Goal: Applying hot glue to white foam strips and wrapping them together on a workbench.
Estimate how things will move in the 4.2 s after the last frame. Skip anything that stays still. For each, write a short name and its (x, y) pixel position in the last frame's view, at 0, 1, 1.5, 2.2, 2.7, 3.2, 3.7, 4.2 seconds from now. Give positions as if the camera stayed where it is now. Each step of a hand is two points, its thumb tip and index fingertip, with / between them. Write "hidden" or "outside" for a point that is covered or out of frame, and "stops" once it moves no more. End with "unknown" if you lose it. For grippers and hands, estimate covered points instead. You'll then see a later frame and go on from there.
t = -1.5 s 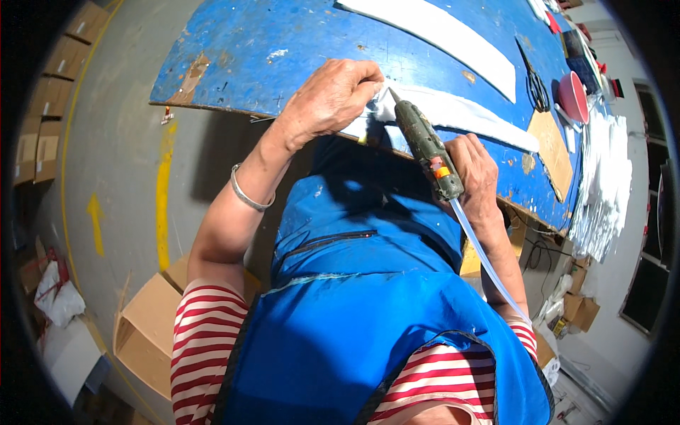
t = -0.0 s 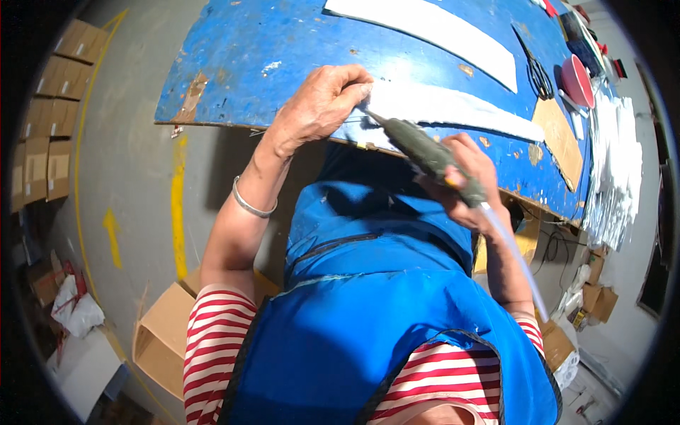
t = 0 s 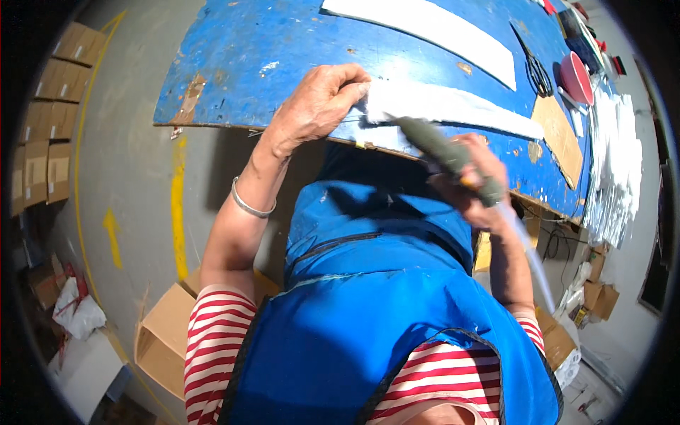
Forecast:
dark green hot glue gun: (446, 155) (569, 159) stops
folded white foam strip with wire core: (455, 104) (454, 110) (447, 113) stops
left hand: (366, 87)/(365, 93) (344, 92)/(345, 93) (347, 107)/(356, 97) (346, 121)/(362, 104) (337, 126)/(359, 108) (336, 128)/(358, 110) (345, 129)/(356, 115) (334, 129)/(350, 110)
right hand: (447, 170)/(451, 150) (534, 120)/(534, 121) stops

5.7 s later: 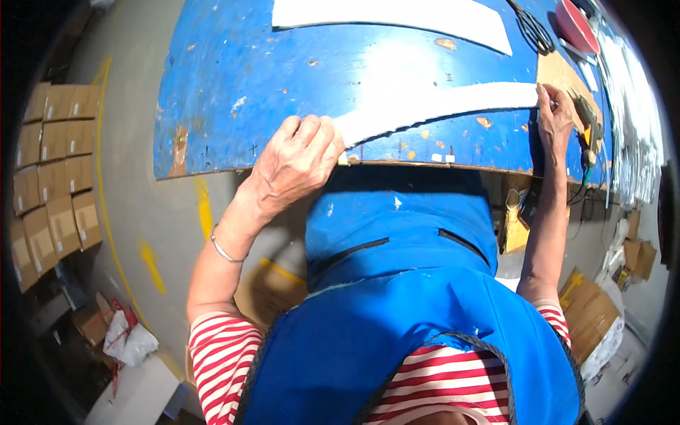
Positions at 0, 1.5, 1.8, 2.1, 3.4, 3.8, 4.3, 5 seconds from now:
folded white foam strip with wire core: (441, 103) (460, 92) (467, 90) (471, 90) (486, 88) (482, 93) (431, 99) (463, 96)
left hand: (322, 149)/(329, 132) (449, 148)/(463, 84) (460, 136)/(471, 87) (457, 139)/(475, 94) (470, 156)/(487, 104) (479, 150)/(495, 87) (382, 125)/(379, 47) (394, 131)/(382, 112)

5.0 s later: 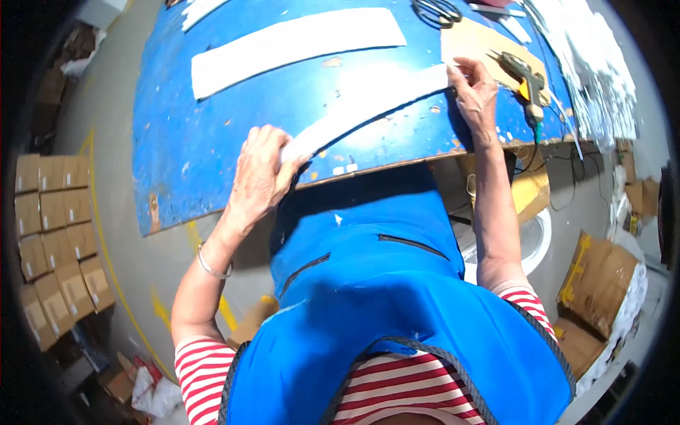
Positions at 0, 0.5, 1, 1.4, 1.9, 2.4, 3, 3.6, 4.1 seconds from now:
folded white foam strip with wire core: (363, 104) (353, 110) (388, 168) (383, 166) (362, 171) (351, 188) (348, 198) (317, 186) (312, 189)
left hand: (302, 159)/(288, 146) (299, 195)/(285, 187) (344, 253)/(339, 247) (339, 258)/(333, 250) (319, 260)/(310, 241) (343, 201)/(352, 196) (323, 234)/(329, 230) (298, 205)/(302, 211) (291, 239)/(310, 241)
right hand: (449, 68)/(454, 60) (471, 74)/(465, 70) (438, 106)/(403, 111) (437, 103)/(396, 108) (431, 86)/(402, 85) (429, 86)/(388, 89) (436, 84)/(398, 81) (322, 215)/(316, 214) (315, 219)/(304, 199)

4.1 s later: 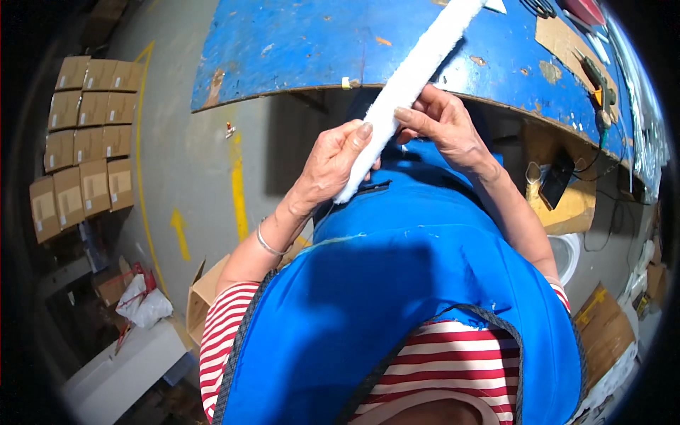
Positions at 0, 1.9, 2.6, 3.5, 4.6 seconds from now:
folded white foam strip with wire core: (404, 87) (431, 63) (424, 75) (417, 76) (405, 75)
left hand: (368, 128)/(381, 144) (386, 120)/(390, 116) (407, 103)/(409, 107) (395, 106)/(398, 115) (384, 107)/(389, 107)
right hand: (401, 113)/(391, 98) (414, 111)/(403, 112) (409, 128)/(414, 114) (416, 92)/(439, 46) (514, 39)/(514, 32)

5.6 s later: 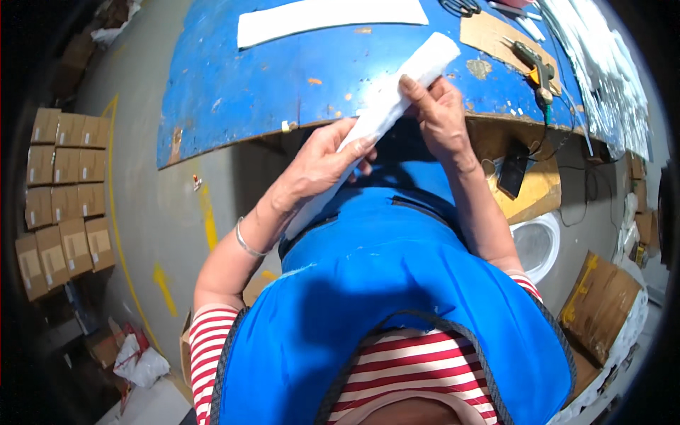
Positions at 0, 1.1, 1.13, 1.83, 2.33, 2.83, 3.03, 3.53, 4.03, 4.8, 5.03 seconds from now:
folded white foam strip with wire core: (370, 125) (407, 131) (407, 132) (388, 130) (413, 138) (406, 92) (416, 109) (377, 120) (364, 123) (376, 96) (370, 92)
left hand: (363, 136)/(367, 135) (328, 170)/(325, 183) (327, 170)/(325, 182) (289, 164)/(285, 141) (346, 190)/(352, 190) (358, 163)/(365, 160) (358, 176)/(365, 170) (359, 146)/(370, 139) (349, 118)/(359, 129) (343, 162)/(349, 164) (342, 149)/(346, 159)
right hand: (405, 80)/(400, 79) (505, 79)/(491, 76) (506, 80)/(491, 77) (511, 90)/(495, 77) (533, 83)/(495, 63) (383, 91)/(372, 95) (447, 50)/(432, 53) (428, 13)/(425, 19) (428, 21)/(422, 27) (413, 43)/(395, 45) (389, 66)/(372, 67)

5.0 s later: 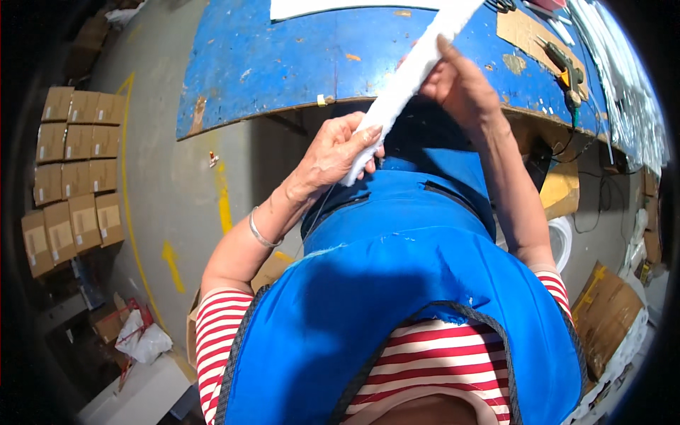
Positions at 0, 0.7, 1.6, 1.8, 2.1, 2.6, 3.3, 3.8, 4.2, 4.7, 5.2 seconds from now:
folded white foam strip with wire core: (412, 72) (408, 66) (396, 63) (403, 71) (412, 75) (422, 77) (427, 76) (431, 75) (430, 72) (434, 76) (441, 83)
left hand: (381, 127)/(383, 138) (364, 143)/(368, 150) (364, 133)/(369, 129) (361, 127)/(372, 134) (357, 123)/(374, 132) (375, 132)/(377, 122) (393, 136)/(405, 111) (389, 122)/(396, 111) (392, 132)/(396, 120) (398, 115)/(401, 113) (396, 104)/(404, 104)
right hand: (433, 49)/(413, 49) (412, 84)/(408, 92) (403, 98)/(385, 105) (385, 120)/(378, 117) (394, 114)/(388, 112) (422, 98)/(403, 102) (440, 83)/(412, 94) (440, 82)/(416, 90) (439, 92)/(411, 101) (439, 129)/(411, 118) (448, 129)/(413, 122)

